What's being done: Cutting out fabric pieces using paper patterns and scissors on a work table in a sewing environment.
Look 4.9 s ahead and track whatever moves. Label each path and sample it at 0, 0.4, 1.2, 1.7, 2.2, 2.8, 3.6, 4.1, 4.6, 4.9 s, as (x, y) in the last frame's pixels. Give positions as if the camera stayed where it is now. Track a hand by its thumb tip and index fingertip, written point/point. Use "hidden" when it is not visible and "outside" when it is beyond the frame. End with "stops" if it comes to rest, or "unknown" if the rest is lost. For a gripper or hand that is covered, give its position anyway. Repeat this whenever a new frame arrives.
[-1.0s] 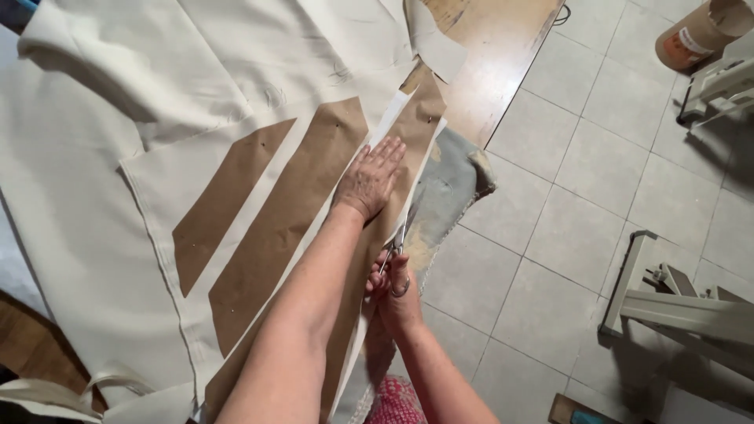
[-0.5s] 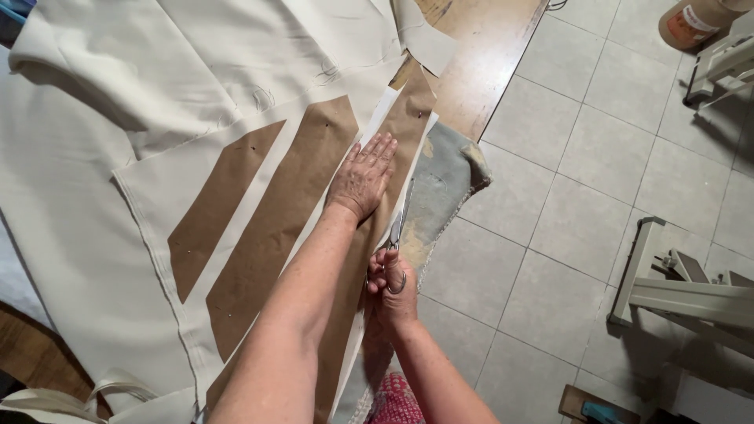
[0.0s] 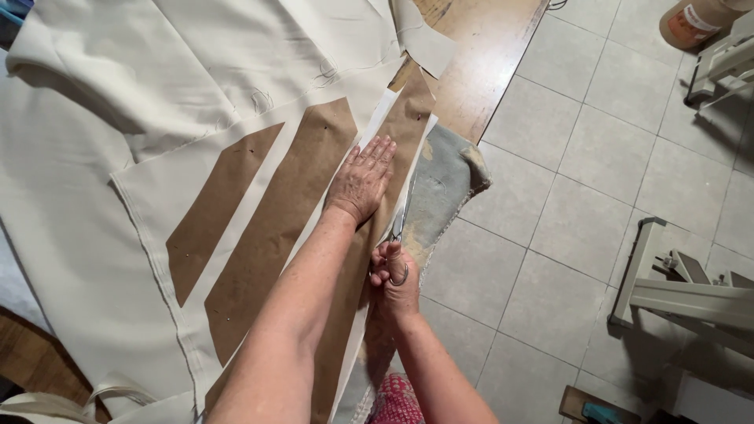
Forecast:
silver metal scissors: (397, 232) (400, 216) (404, 201) (404, 191) (407, 180) (411, 165) (415, 155) (415, 150) (420, 140) (422, 135)
right hand: (398, 237)/(379, 251) (404, 226)/(382, 238) (404, 210)/(388, 224) (405, 196)/(390, 212) (408, 183)/(392, 200) (413, 169)/(395, 187) (423, 156)/(400, 173) (423, 151)/(402, 168) (429, 143)/(407, 160) (433, 138)/(407, 153)

